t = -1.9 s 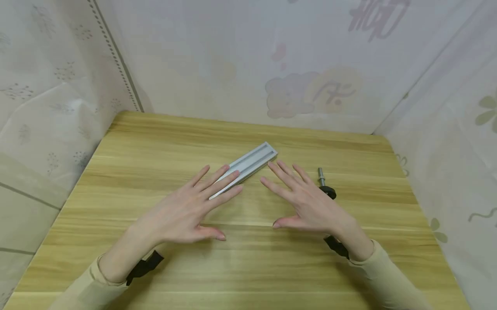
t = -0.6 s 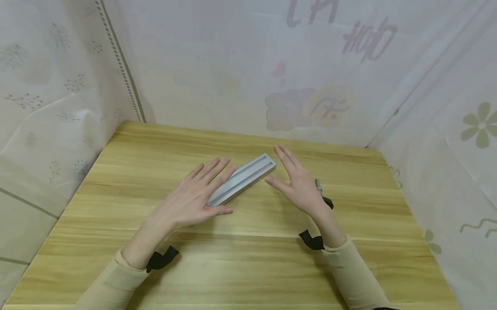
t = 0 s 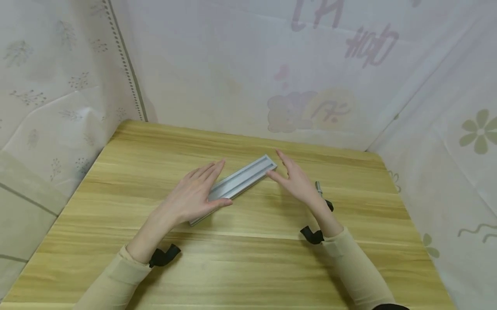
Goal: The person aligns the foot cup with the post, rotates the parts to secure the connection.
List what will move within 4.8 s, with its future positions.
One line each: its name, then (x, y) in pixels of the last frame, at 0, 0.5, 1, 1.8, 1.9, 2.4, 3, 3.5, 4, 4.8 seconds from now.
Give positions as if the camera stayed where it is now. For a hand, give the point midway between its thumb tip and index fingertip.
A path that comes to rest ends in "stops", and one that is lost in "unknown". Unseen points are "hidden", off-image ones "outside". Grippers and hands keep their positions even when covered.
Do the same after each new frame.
silver aluminum post: (232, 188) (232, 188) (231, 186) (231, 186) (231, 186) (234, 180) (238, 174) (245, 168) (253, 166) (265, 166)
left hand: (221, 182) (217, 183) (213, 192) (211, 201) (211, 202) (211, 198) (214, 193) (221, 189) (229, 189) (242, 189)
right hand: (266, 160) (265, 158) (263, 164) (259, 171) (259, 171) (263, 160) (268, 151) (279, 139) (288, 130) (297, 123)

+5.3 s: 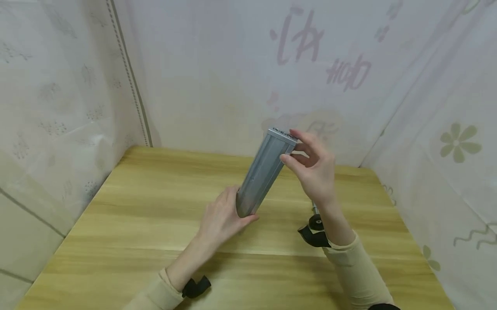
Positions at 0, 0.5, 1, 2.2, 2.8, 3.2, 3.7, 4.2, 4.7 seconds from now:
silver aluminum post: (260, 178) (259, 181) (258, 185) (256, 191) stops
left hand: (243, 204) (246, 209) (246, 211) (246, 211) (245, 211) (246, 210) (248, 203) (250, 194) (249, 198)
right hand: (281, 144) (271, 153) (267, 160) (267, 166) (266, 169) (266, 170) (269, 167) (283, 166) (311, 171)

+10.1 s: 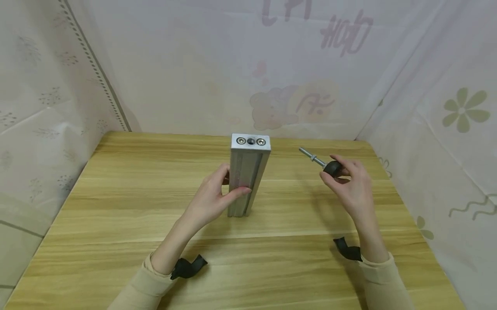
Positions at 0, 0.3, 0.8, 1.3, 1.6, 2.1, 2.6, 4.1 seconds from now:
black foot cup with threaded bolt: (326, 165) (329, 158) (340, 139) (355, 116) (356, 105) (337, 88) (315, 90) (262, 103)
right hand: (321, 165) (327, 158) (343, 138) (363, 108) (367, 92) (346, 66) (324, 69) (254, 85)

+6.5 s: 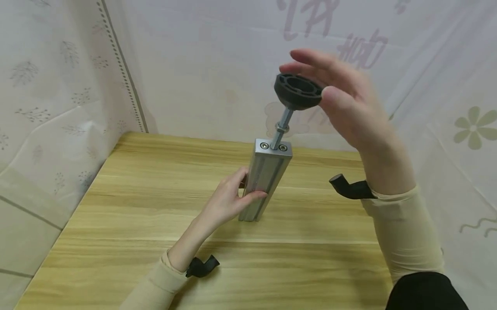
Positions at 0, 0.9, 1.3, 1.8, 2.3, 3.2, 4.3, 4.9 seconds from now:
black foot cup with threaded bolt: (290, 107) (290, 111) (285, 111) (285, 109) (287, 110) (287, 110) (283, 121) (286, 118)
right hand: (299, 72) (288, 92) (280, 94) (281, 90) (292, 75) (287, 81) (286, 99) (289, 97)

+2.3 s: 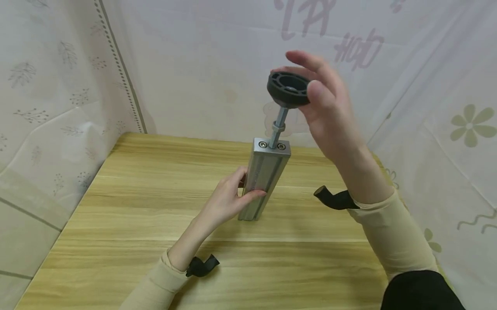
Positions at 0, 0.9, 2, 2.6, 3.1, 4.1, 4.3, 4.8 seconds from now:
black foot cup with threaded bolt: (285, 106) (285, 106) (282, 117) (284, 114) (284, 116) (285, 119) (284, 119) (284, 114)
right hand: (289, 71) (285, 77) (284, 95) (287, 93) (294, 74) (285, 92) (281, 94) (280, 93)

